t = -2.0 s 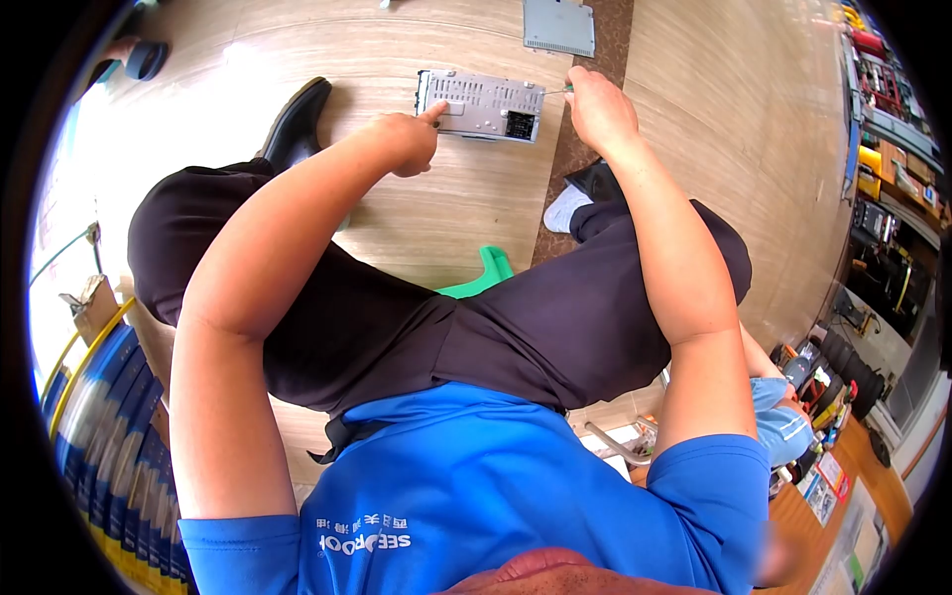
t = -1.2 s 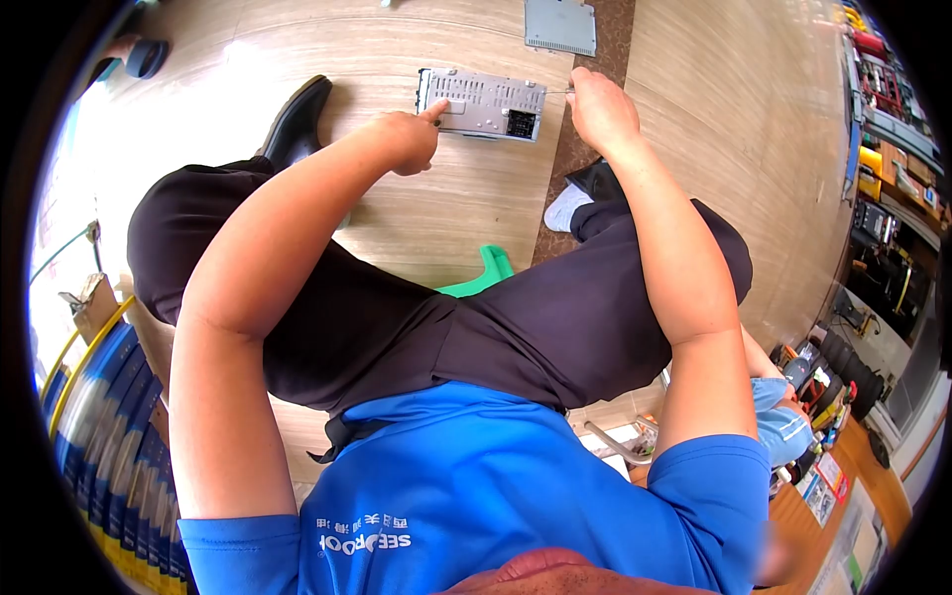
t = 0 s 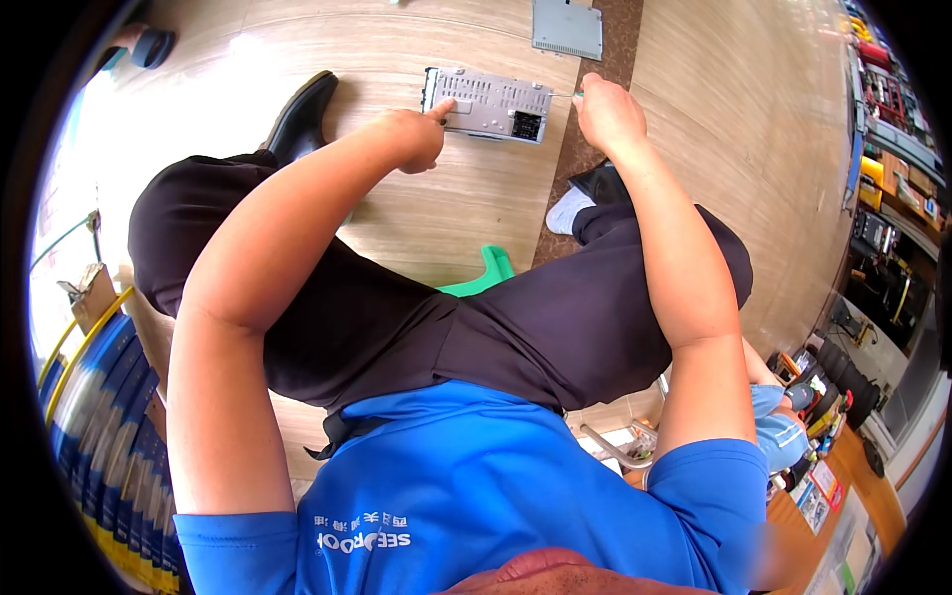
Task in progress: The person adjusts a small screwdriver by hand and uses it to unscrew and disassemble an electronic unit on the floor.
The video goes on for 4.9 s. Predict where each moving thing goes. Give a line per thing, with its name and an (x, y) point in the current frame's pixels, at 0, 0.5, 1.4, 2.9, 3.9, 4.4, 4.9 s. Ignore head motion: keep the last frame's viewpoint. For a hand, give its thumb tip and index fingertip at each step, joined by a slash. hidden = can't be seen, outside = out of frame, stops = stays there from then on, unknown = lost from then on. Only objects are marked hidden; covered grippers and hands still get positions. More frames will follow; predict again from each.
small green-handled screwdriver: (577, 94) (579, 96) (579, 112) (574, 53) (566, 22) (589, 8) (585, 22)
left hand: (425, 165)/(432, 134) (426, 163)/(434, 134) (428, 163)/(436, 131) (548, 65)/(525, 66) outside/(511, 6) outside outside/(561, 10)
right hand: (577, 99)/(589, 92) (578, 99)/(592, 95) (594, 118)/(587, 115) (577, 61)/(558, 50) (569, 34)/(552, 27) (585, 12)/(562, 24) (583, 24)/(565, 32)

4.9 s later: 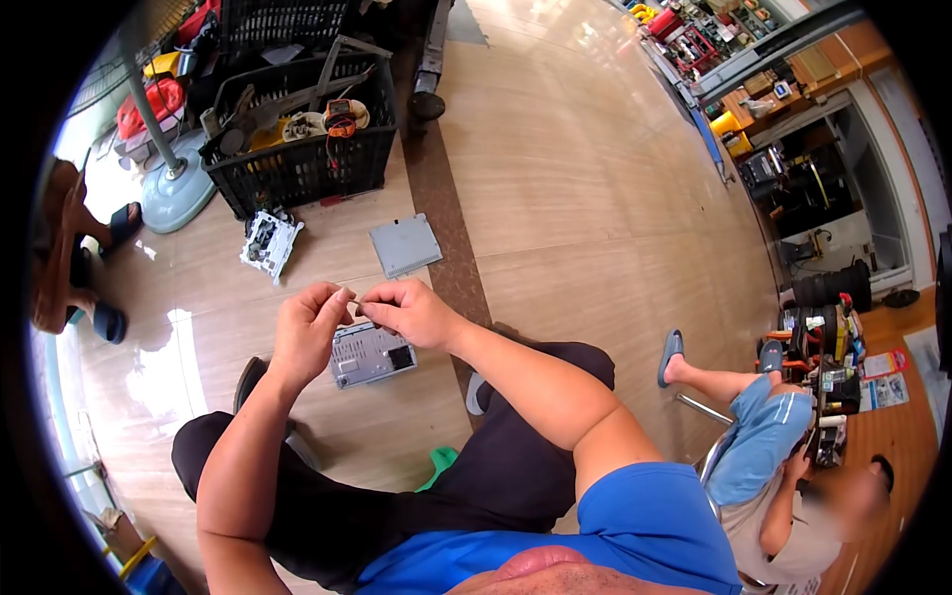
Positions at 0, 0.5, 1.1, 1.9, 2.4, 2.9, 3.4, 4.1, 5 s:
left hand: (343, 294)/(350, 302) (348, 312)/(348, 322) (344, 316)/(343, 321) (330, 305)/(327, 309) (339, 315)/(333, 318) (347, 320)/(337, 323) (342, 318)/(342, 315) (332, 301)/(347, 307) (325, 300)/(339, 302)
right hand: (362, 308)/(359, 316) (351, 322)/(355, 336) (347, 326)/(360, 339) (350, 334)/(359, 333) (353, 322)/(358, 329) (356, 329)/(360, 327) (358, 331)/(363, 330) (357, 331)/(358, 330) (360, 316)/(363, 319)

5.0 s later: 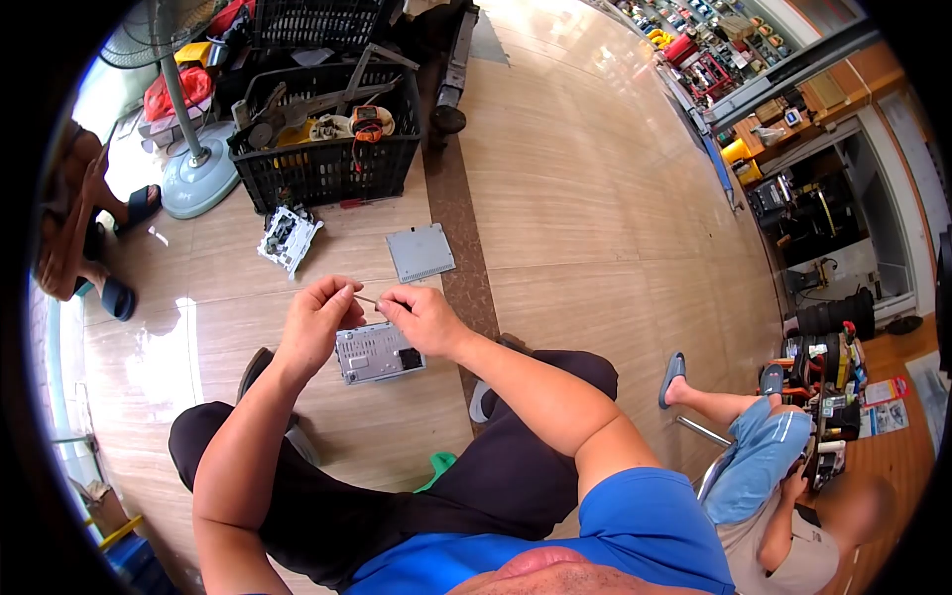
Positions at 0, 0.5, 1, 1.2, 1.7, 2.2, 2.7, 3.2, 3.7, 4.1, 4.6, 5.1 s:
left hand: (349, 287)/(362, 291) (347, 291)/(358, 287) (355, 302)/(363, 298) (358, 303)/(365, 301) (346, 288)/(359, 292) (349, 290)/(360, 293) (358, 302)/(358, 304) (371, 313)/(364, 314) (370, 314)/(363, 315) (366, 310)/(364, 313) (343, 281)/(345, 296) (355, 304)/(349, 307)
right hand: (380, 306)/(382, 310) (382, 304)/(384, 305) (381, 307)/(380, 308) (379, 310)/(378, 308) (381, 304)/(379, 302) (379, 309)/(379, 306) (378, 317)/(377, 311) (378, 323)/(378, 317) (379, 326)/(377, 319) (381, 327)/(376, 319) (377, 319)/(378, 309) (383, 316)/(384, 307)

